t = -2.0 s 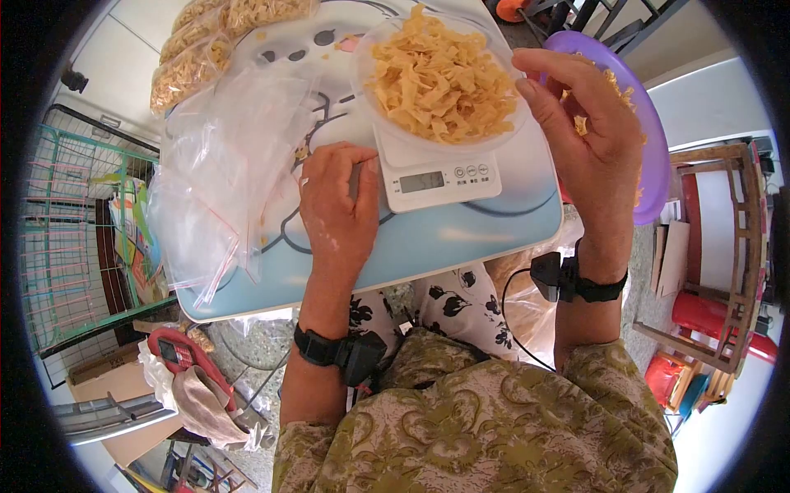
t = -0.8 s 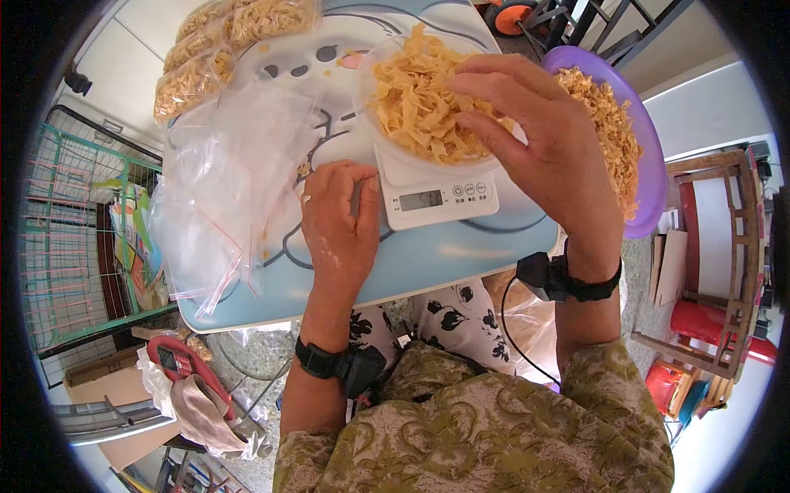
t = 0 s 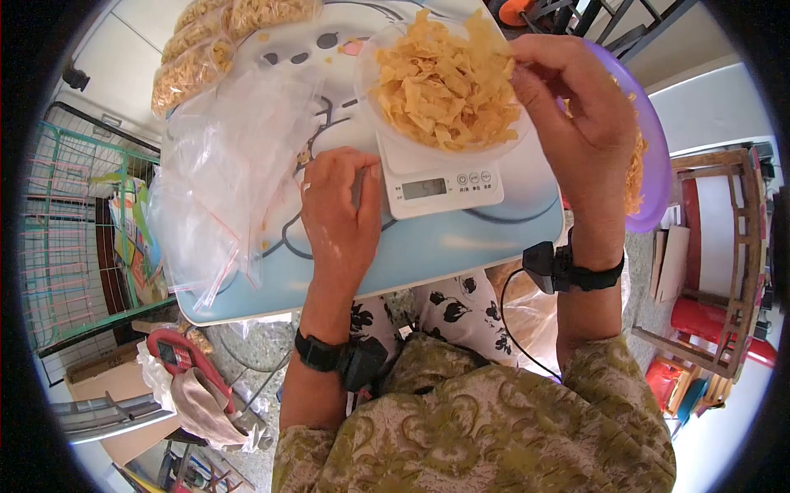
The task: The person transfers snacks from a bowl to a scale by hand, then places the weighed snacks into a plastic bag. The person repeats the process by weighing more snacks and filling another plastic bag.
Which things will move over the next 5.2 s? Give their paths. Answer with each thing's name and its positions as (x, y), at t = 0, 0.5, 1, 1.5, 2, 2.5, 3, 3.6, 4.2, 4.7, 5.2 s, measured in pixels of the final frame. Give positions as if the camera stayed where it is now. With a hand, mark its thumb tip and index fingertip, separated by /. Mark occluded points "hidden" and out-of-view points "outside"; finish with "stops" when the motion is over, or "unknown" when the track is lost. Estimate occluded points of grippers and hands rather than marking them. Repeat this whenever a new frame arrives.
small pinch of yellow snack strips: (489, 44) (515, 38) (520, 42) (529, 43) (537, 41) (546, 43) (543, 43) (549, 43) hidden hidden hidden
left hand: (372, 168)/(371, 160) (374, 167)/(370, 159) (373, 167)/(370, 160) (375, 167)/(371, 159) (375, 167)/(370, 159) (375, 165)/(370, 159) (374, 167)/(370, 159) (373, 167)/(370, 159) (373, 169)/(369, 161) (368, 182)/(364, 171) (309, 211)/(296, 191)
right hand: (515, 73)/(513, 53) (530, 65)/(533, 41) (532, 69)/(534, 47) (543, 67)/(544, 45) (548, 68)/(550, 45) (557, 72)/(560, 47) (554, 61)/(555, 49) (557, 59)/(560, 48) (639, 142)/(649, 117) (524, 175)/(514, 167) (527, 166)/(517, 161)

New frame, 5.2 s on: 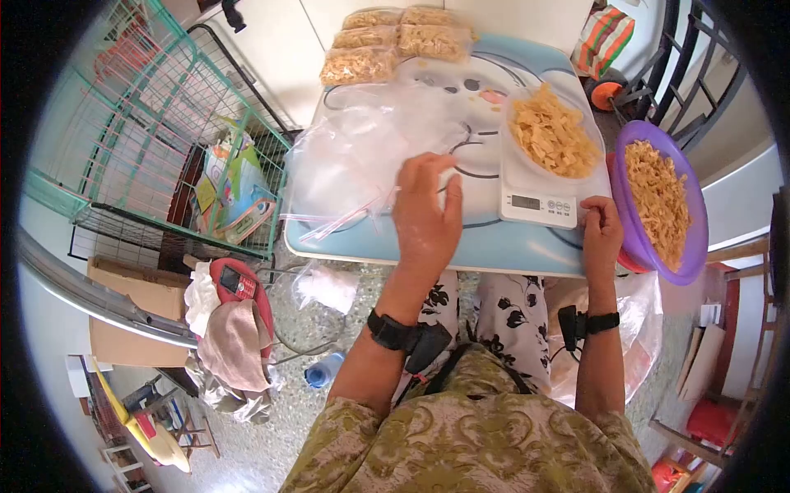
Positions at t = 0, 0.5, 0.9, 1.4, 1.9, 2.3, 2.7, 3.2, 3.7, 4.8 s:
clear zip bag with red seal: hidden hidden hidden (377, 157) (370, 165) (457, 197) (480, 248) (496, 272) (485, 279) (482, 250)
left hand: (459, 180)/(455, 164) (338, 210)/(330, 201) (343, 215)/(333, 202) (346, 205)/(337, 190) (329, 188)/(329, 183) (387, 198)/(387, 196) (443, 247)/(440, 230) (472, 259)/(477, 248) (468, 246)/(460, 250) (461, 224)/(462, 226)
right hand: (595, 209)/(589, 203) (591, 208)/(586, 204) (592, 206)/(585, 204) (591, 208)/(585, 205) (601, 208)/(595, 201) (553, 222)/(560, 194) (523, 233)/(517, 237) (515, 260)/(510, 249) (506, 259)/(514, 242) (510, 253)/(516, 256)

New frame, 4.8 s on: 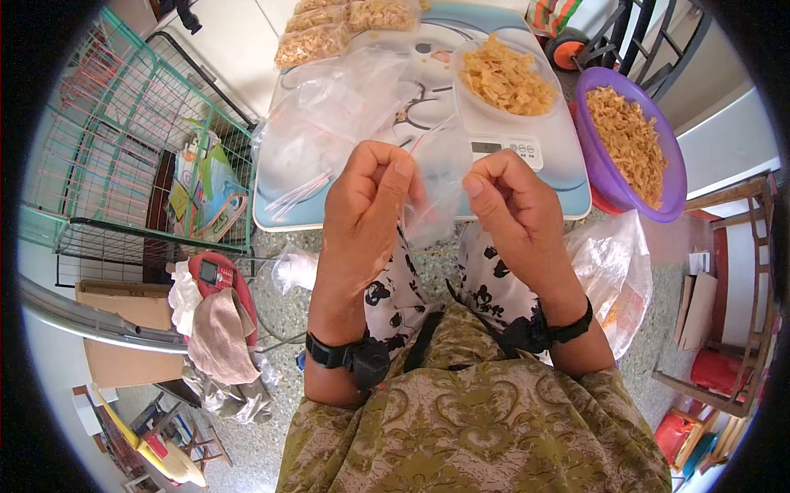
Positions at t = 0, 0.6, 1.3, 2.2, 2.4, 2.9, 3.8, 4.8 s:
clear zip bag with red seal: (438, 185) (415, 180) (428, 170) (438, 169) (435, 166) (432, 178) (413, 175) (395, 130)
left hand: (413, 160)/(415, 165) (380, 137)/(382, 147) (405, 140)/(401, 145) (424, 150)/(414, 151) (422, 149)/(411, 152) (420, 147)/(411, 151) (395, 139)/(397, 144) (367, 105)/(357, 111)
right hand: (469, 184)/(476, 188) (454, 214)/(461, 205) (449, 216)/(442, 200) (457, 188)/(456, 170) (444, 213)/(436, 188) (450, 209)/(450, 187) (436, 212)/(434, 196) (518, 93)/(492, 50)

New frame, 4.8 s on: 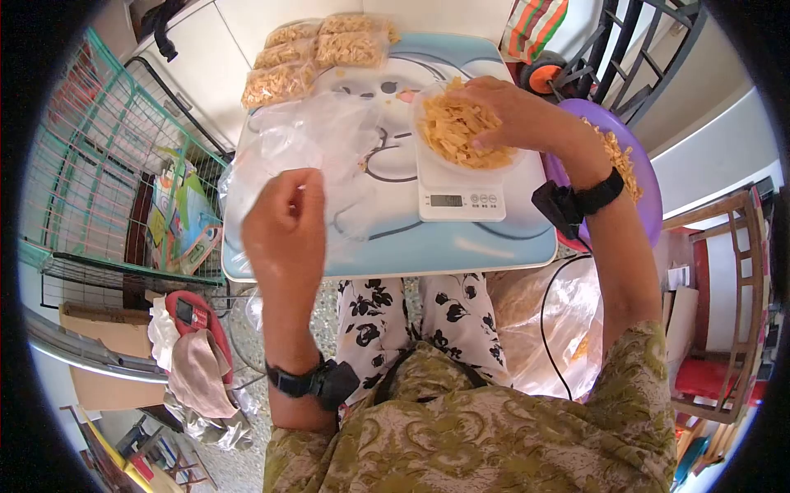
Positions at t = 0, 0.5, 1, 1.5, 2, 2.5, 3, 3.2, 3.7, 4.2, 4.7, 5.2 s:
clear zip bag with red seal: (346, 197) (388, 196) (389, 198) (389, 199) (392, 205) (395, 205) (398, 206) stops
handful of yellow snack strips: hidden hidden hidden (468, 110) (483, 95) (486, 90) (502, 60) (508, 54) (487, 84) (461, 104) (471, 102) (506, 84)
left hand: (317, 174)/(309, 176) (361, 173)/(361, 174) (363, 175)/(364, 175) (363, 174)/(364, 174) (363, 175)/(365, 173) (366, 175)/(369, 175) (366, 175)/(367, 177) (364, 174)/(365, 174) (367, 175)/(368, 176) (365, 176)/(368, 178) (363, 178)/(365, 178) (370, 179)/(373, 176)
right hand: (480, 141)/(455, 94) (484, 131)/(468, 105) (457, 139)/(448, 101) (471, 118)/(465, 100) (478, 98)/(481, 84) (488, 93)/(487, 78) (512, 59)/(508, 41) (524, 51)/(521, 35) (487, 86)/(488, 71) (453, 111)/(463, 82) (474, 104)/(472, 86) (508, 78)/(497, 58)

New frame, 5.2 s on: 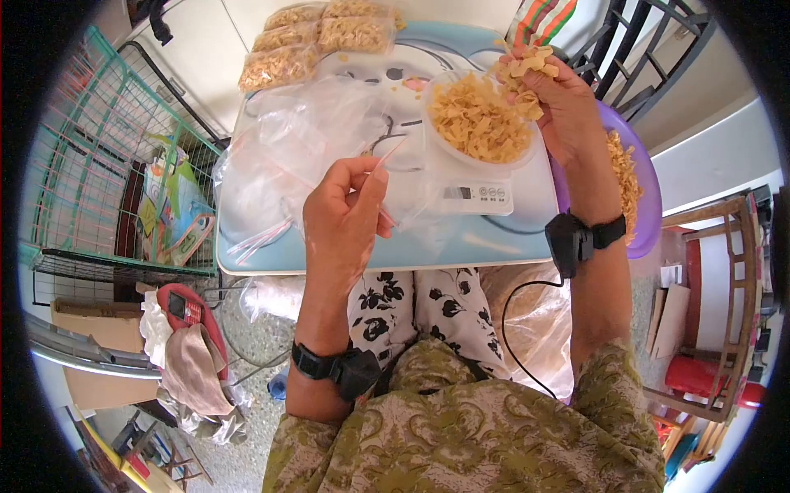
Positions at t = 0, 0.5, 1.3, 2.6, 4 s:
clear zip bag with red seal: (415, 194) (416, 202) (398, 209) (384, 202) (370, 193)
handful of yellow snack strips: (523, 76) (417, 137) (396, 156) (378, 177) (371, 176)
left hand: (382, 167)/(383, 164) (382, 164)/(381, 161) (365, 154)/(375, 159) (363, 150)/(367, 154) (342, 159)/(339, 145)
right hand: (526, 70)/(516, 49) (417, 141)/(404, 108) (395, 167)/(394, 157) (388, 194)/(388, 187) (375, 162)/(373, 161)

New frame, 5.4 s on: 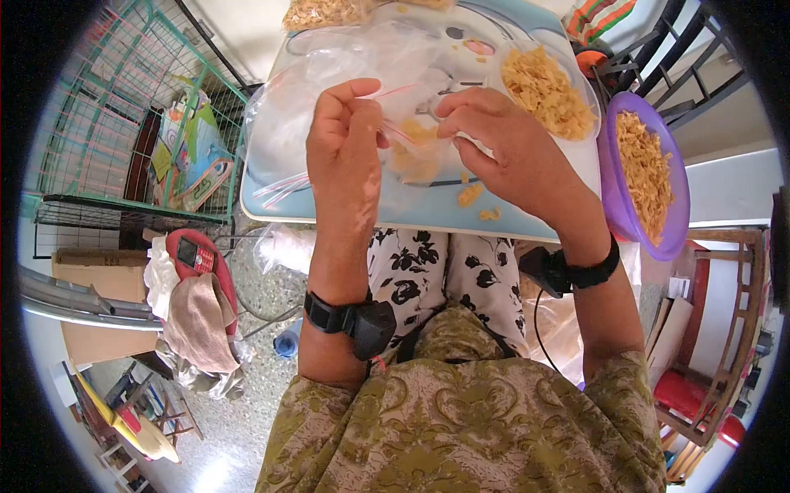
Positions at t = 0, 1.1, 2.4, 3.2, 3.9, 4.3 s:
clear zip bag with red seal: (415, 138) (408, 133) (435, 135) (444, 157) (415, 141) (429, 147)
handful of yellow snack strips: (415, 148) (418, 160) (425, 164) (438, 170) (414, 155) hidden
left hand: (374, 99)/(374, 84) (363, 100)/(358, 86) (403, 109)/(395, 95) (412, 101)/(399, 68) (384, 133)/(358, 116) (398, 134)/(388, 97)
right hand: (472, 136)/(455, 122) (478, 207)/(469, 177) (509, 113)/(516, 95) (454, 119)/(453, 106) (454, 117)/(466, 121) (465, 135)/(481, 117)

